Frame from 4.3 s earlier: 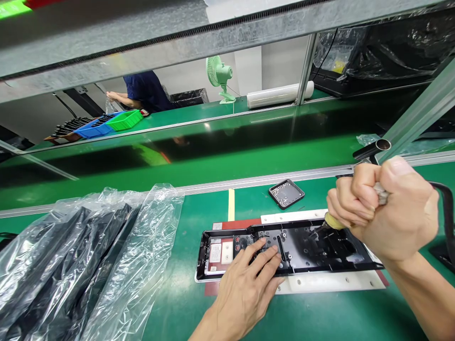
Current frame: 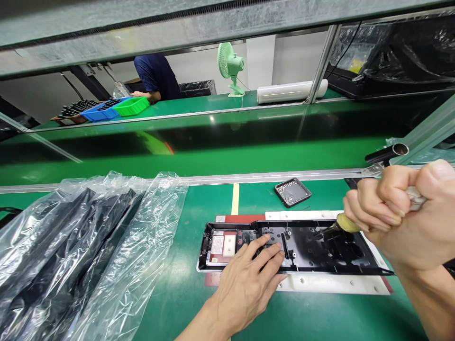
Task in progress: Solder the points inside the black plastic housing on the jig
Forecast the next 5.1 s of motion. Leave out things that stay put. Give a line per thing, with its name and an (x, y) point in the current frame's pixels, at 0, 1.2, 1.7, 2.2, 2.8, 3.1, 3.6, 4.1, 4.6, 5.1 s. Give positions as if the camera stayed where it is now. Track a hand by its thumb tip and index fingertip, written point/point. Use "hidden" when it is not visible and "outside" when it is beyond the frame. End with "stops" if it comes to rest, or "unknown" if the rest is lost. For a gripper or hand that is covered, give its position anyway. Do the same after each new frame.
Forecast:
right hand: (409, 163)/(410, 213) (413, 160)/(409, 213) (413, 160)/(409, 213) (411, 162)/(407, 214) (409, 163)/(407, 211) (407, 162)/(406, 212) (399, 169)/(402, 210) (398, 162)/(400, 207) (390, 172)/(401, 207) (401, 165)/(403, 207)

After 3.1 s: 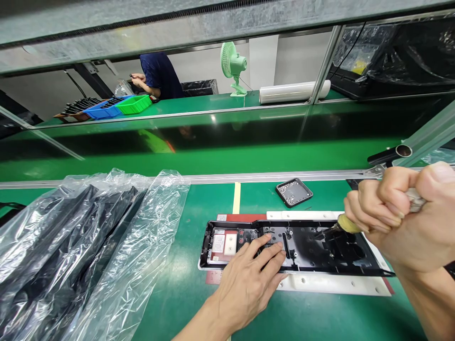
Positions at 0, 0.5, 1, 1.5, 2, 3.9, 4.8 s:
corded soldering iron with yellow handle: (352, 221) (352, 221) (352, 220) (354, 221) (355, 221) hidden (315, 252)
right hand: (412, 162)/(409, 213) (403, 169)/(406, 210) (403, 162)/(403, 208) (394, 173)/(405, 208) (406, 166)/(407, 208) unknown

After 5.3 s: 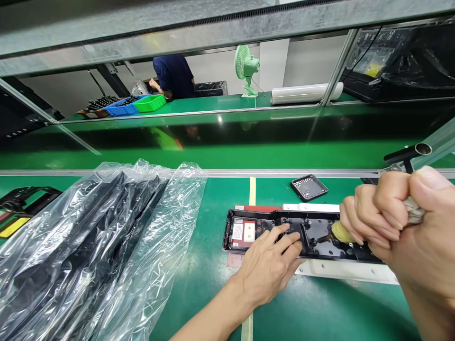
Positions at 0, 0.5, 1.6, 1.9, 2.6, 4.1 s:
corded soldering iron with yellow handle: (347, 229) (345, 228) (372, 224) (376, 225) (368, 227) (369, 223)
left hand: (303, 260)/(304, 246) (304, 260)/(303, 245) (292, 256)/(301, 245) (293, 256)/(303, 246) (298, 259)/(303, 244) (295, 260)/(295, 238)
right hand: (396, 170)/(400, 224) (390, 167)/(393, 217) (384, 179)/(360, 222) (389, 179)/(365, 224) (387, 181)/(365, 226) (386, 177)/(373, 229)

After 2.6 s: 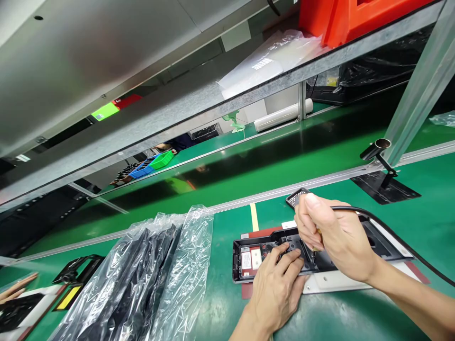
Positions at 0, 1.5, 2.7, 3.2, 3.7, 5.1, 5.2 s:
left hand: (306, 277)/(307, 260) (302, 278)/(298, 255) stops

